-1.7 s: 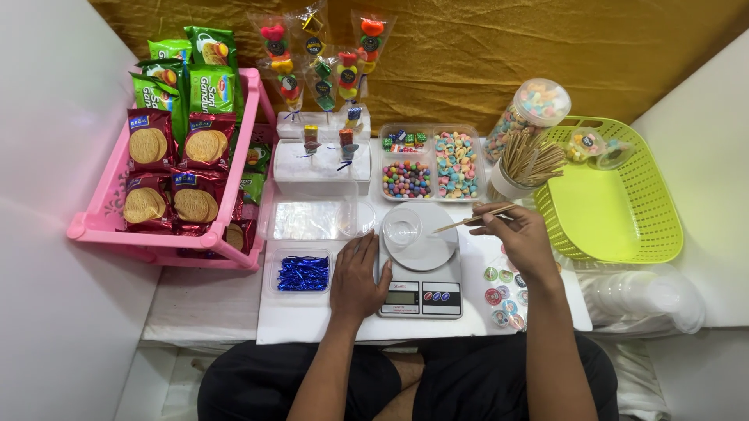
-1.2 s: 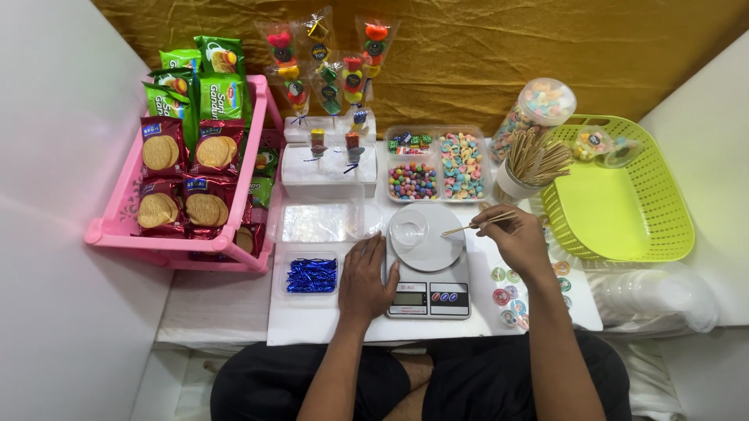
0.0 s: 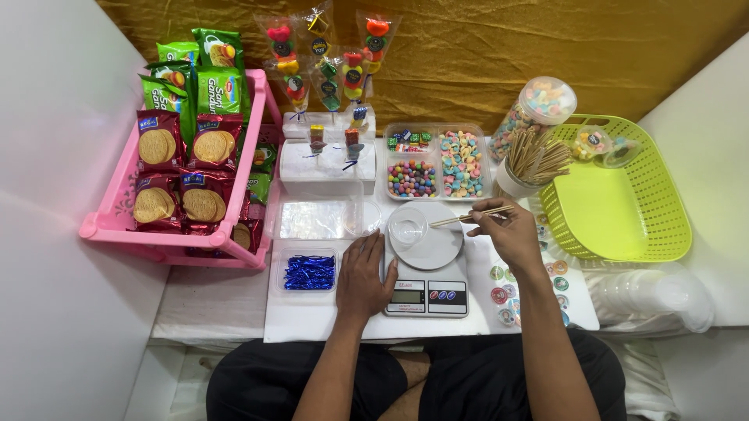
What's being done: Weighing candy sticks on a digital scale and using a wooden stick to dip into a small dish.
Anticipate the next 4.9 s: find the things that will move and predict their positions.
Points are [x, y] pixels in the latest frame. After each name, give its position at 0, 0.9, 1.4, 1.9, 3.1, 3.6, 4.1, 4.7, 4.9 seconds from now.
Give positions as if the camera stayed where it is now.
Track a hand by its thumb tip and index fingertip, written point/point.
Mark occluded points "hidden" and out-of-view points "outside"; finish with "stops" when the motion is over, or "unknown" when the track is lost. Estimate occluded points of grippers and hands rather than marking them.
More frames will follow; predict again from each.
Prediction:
pair of wooden sticks: [470, 216] [472, 223] [472, 224] [490, 207] [490, 179] [471, 186] [474, 185] [470, 217] [473, 219]
right hand: [474, 214]/[476, 205] [475, 225]/[477, 219] [477, 225]/[474, 220] [480, 209]/[477, 203] [481, 172]/[475, 173] [477, 180]/[469, 174] [499, 182]/[482, 175] [464, 212]/[465, 219] [469, 218]/[466, 221]

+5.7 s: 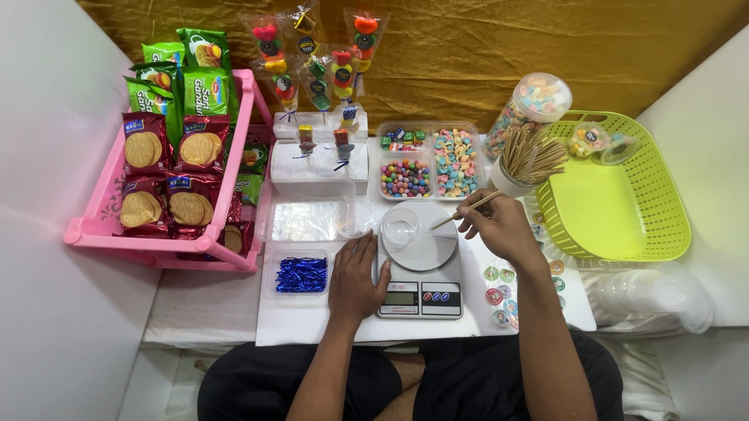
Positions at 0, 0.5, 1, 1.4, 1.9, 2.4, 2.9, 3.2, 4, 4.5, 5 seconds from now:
pair of wooden sticks: [465, 210] [462, 199] [462, 209] [462, 206] [467, 221] [462, 220] [459, 216] [468, 200] [468, 185] [460, 186] [468, 189]
right hand: [462, 212]/[460, 211] [458, 199]/[451, 194] [460, 211]/[458, 210] [460, 203]/[462, 200] [468, 230]/[467, 224] [454, 226]/[457, 226] [455, 218]/[456, 219] [461, 195]/[460, 197] [459, 179]/[457, 183] [453, 182]/[452, 184] [452, 183]/[451, 186]

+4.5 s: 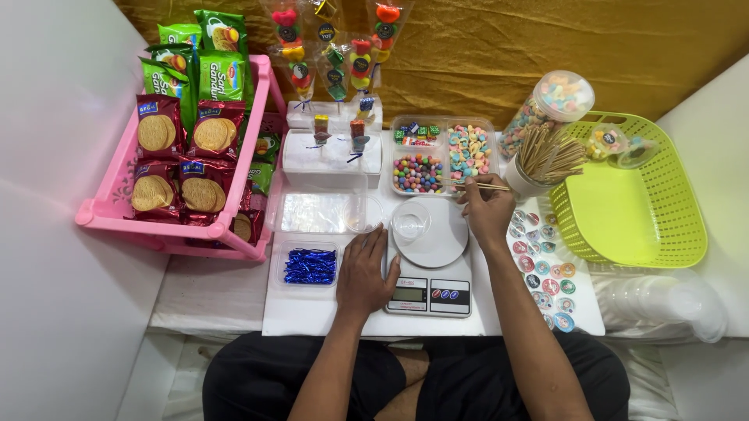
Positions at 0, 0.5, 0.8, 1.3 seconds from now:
pair of wooden sticks: [475, 184] [483, 188] [484, 188] [457, 206]
right hand: [469, 180]/[467, 181] [468, 181]/[466, 183] [475, 181]/[474, 183] [453, 202]/[453, 204]

